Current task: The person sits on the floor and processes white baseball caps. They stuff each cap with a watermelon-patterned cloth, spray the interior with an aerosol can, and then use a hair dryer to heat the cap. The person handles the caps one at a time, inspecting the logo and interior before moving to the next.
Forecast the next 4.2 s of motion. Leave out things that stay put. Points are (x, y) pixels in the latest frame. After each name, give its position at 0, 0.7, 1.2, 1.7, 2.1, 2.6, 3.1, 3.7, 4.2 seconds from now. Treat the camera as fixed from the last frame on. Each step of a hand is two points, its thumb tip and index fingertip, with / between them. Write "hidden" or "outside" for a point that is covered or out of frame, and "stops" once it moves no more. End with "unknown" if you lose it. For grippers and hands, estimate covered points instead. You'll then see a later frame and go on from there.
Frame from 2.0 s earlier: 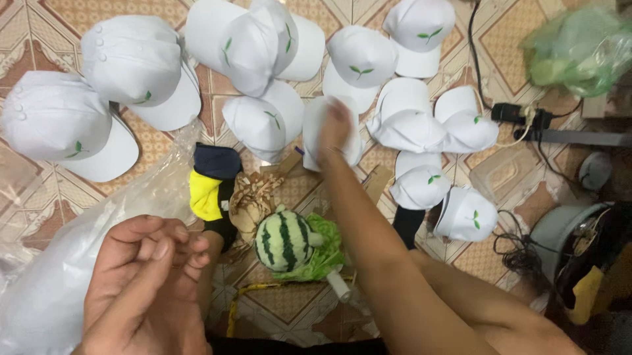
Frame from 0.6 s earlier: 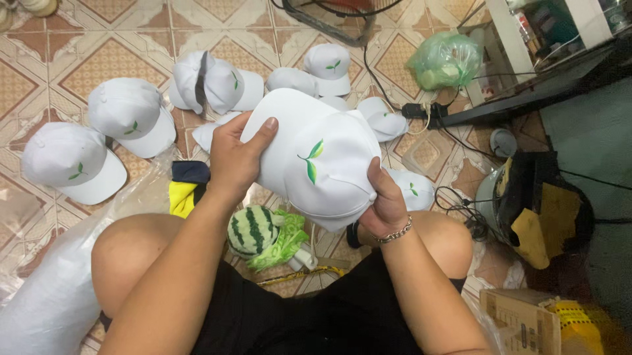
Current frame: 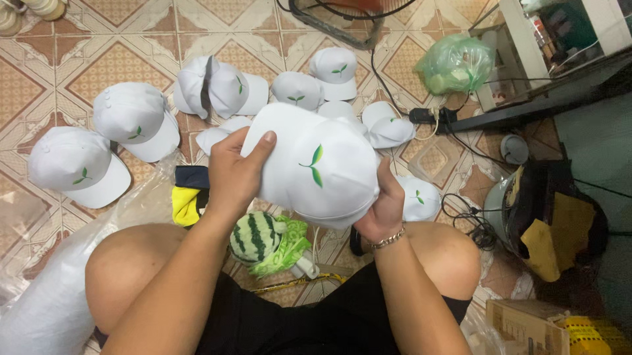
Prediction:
white cap with green sprout logo: (314, 165) (310, 144) (323, 164) (317, 178) (312, 183) (321, 167) (314, 166) (282, 214) (281, 147)
left hand: (273, 140)/(274, 138) (309, 181)/(298, 154) (253, 158)/(289, 143) (292, 192)/(303, 155) (281, 172)/(300, 158) (267, 155)/(295, 148) (255, 141)/(289, 138) (264, 169)/(276, 175) (183, 141)/(184, 143)
right hand: (389, 156)/(351, 145) (381, 148)/(349, 138) (379, 152)/(351, 137) (365, 157)/(343, 147) (359, 157)/(336, 148) (370, 159)/(333, 147) (352, 163)/(330, 156) (331, 195)/(321, 198) (316, 152)/(304, 150)

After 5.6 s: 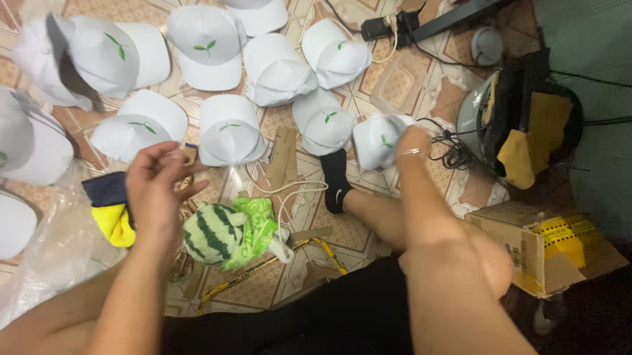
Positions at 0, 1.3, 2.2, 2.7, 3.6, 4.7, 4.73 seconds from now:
white cap with green sprout logo: (383, 141) (216, 151) (83, 160) (109, 164) (117, 167) (128, 168) (126, 167)
left hand: (179, 156)/(177, 147) (194, 249)/(198, 189) (93, 232)/(122, 181) (121, 244)/(132, 191) (134, 243)/(149, 197) (139, 246)/(151, 199) (138, 245)/(151, 198)
right hand: (406, 135)/(409, 136) (299, 228)/(294, 189) (259, 252)/(250, 235) (218, 254)/(205, 254) (207, 258)/(200, 260) (221, 251)/(208, 258) (221, 252)/(209, 258)

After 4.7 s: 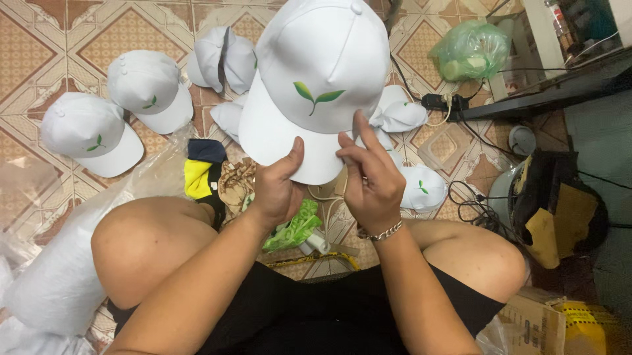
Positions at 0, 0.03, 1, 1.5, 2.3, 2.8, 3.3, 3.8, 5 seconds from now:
white cap with green sprout logo: (314, 91) (313, 90) (316, 89) (305, 85) (308, 89) (280, 93) (182, 86) (162, 85) (333, 300)
watermelon plush with green cloth: (293, 227) (293, 227) (293, 227) (293, 227) (293, 227) (293, 227) (271, 208) (274, 196) outside
left hand: (295, 140)/(303, 121) (294, 140)/(303, 121) (292, 139)/(301, 120) (286, 133)/(293, 112) (296, 143)/(305, 127) (271, 138)/(270, 118) (163, 104)/(169, 89) (171, 106)/(165, 99) (333, 295)/(330, 282)
right hand: (345, 154)/(339, 153) (345, 153)/(340, 153) (344, 163)/(335, 160) (356, 152)/(353, 148) (340, 157)/(335, 158) (319, 157)/(313, 157) (257, 212)/(285, 187) (280, 194)/(297, 174) (473, 336)/(471, 270)

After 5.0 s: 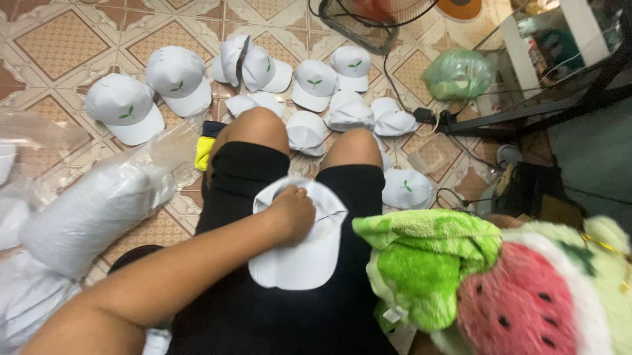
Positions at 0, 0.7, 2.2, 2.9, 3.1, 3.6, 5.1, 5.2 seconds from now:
white cap with green sprout logo: (298, 233) (282, 231) (286, 223) (283, 227) (275, 224) (275, 233) (285, 240) (282, 235)
watermelon plush with green cloth: (504, 286) (440, 221) (301, 207) (314, 206) (294, 199) (302, 212) (313, 207) (309, 203)
left hand: (298, 226)/(298, 220) (319, 173)/(312, 179) (273, 185)/(258, 170) (266, 232)/(266, 242) (256, 223)/(265, 228) (260, 250)/(254, 237) (277, 268)/(282, 271) (278, 263)/(282, 263)
right hand: (388, 215)/(394, 179) (342, 203)/(340, 152) (298, 204)/(305, 170) (280, 210)/(271, 195) (291, 230)/(280, 189) (285, 221)/(285, 206) (300, 250)/(289, 248) (295, 241)/(288, 241)

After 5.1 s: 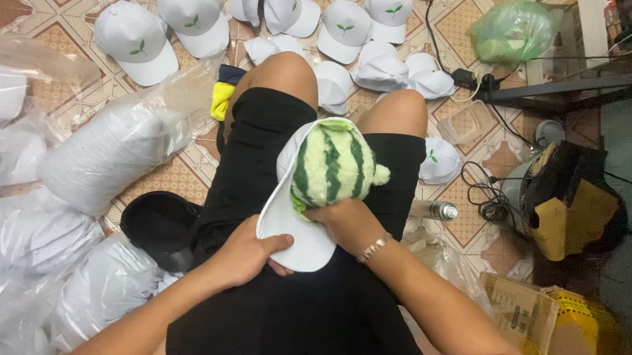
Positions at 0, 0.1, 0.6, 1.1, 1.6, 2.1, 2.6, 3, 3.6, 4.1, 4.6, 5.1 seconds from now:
white cap with green sprout logo: (301, 207) (299, 202) (227, 49) (169, 21) outside (323, 155) (293, 214) (294, 210) (296, 217) (302, 217) (293, 207) (298, 212)
watermelon plush with green cloth: (334, 168) (330, 161) (263, 25) outside outside (360, 143) (353, 150) (348, 155) (342, 161) (344, 157) (345, 156) (356, 177)
brown and beige patterned cloth: hidden hidden hidden (245, 129) (306, 94) (428, 186) (344, 191) (342, 191) (331, 213) (341, 210) (328, 189) (336, 202)
left hand: (291, 238)/(296, 239) (293, 234)/(297, 232) (219, 64)/(220, 50) (175, 31)/(181, 31) (230, 42)/(232, 4) (306, 152)/(303, 133) (283, 198)/(272, 194) (282, 197)/(273, 191) (284, 196)/(292, 182) (294, 207)/(291, 202) (285, 246)/(286, 257) (299, 237)/(297, 243)
right hand: (316, 217)/(305, 213) (311, 206)/(304, 205) (367, 78)/(370, 72) (237, 140)/(237, 136) (331, 90)/(340, 82) (445, 185)/(464, 140) (319, 230)/(309, 194) (316, 227)/(309, 207) (307, 216)/(305, 201) (322, 215)/(318, 206) (300, 224)/(301, 227) (353, 245)/(351, 232)

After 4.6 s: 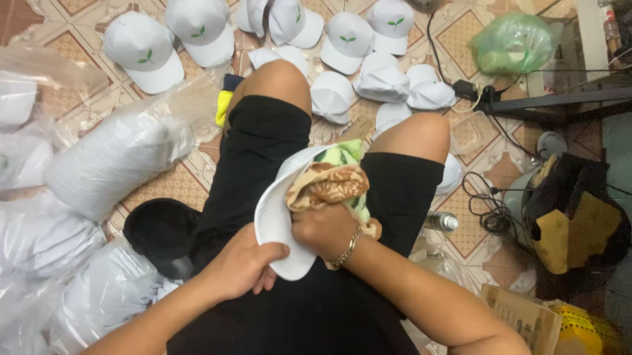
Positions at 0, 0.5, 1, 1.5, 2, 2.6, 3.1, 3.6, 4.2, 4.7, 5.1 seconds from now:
white cap with green sprout logo: (294, 209) (300, 213) (291, 212) (298, 206) (306, 208) (332, 211) (341, 212) (329, 190) (386, 147) (319, 25) (306, 16)
watermelon plush with green cloth: (346, 158) (357, 178) (351, 181) (343, 144) (341, 137) hidden hidden hidden hidden hidden hidden
brown and beige patterned cloth: (331, 192) (337, 204) (322, 196) (331, 181) (333, 198) hidden hidden hidden hidden hidden hidden
left hand: (286, 247)/(287, 259) (299, 237)/(299, 245) (283, 255)/(284, 264) (289, 202)/(286, 166) (293, 220)/(306, 176) (342, 290)/(362, 257) (315, 223)/(332, 216) (323, 187)/(345, 183) (305, 195)/(328, 157) (289, 43)/(302, 24) (289, 49)/(293, 26)
right hand: (302, 227)/(304, 230) (354, 247)/(352, 233) (308, 236)/(303, 234) (302, 203)/(311, 176) (309, 185)/(315, 164) (349, 218)/(373, 163) (355, 217)/(380, 178) (342, 224)/(355, 194) (407, 159)/(467, 138) (362, 119)/(381, 87) (307, 200)/(311, 199)

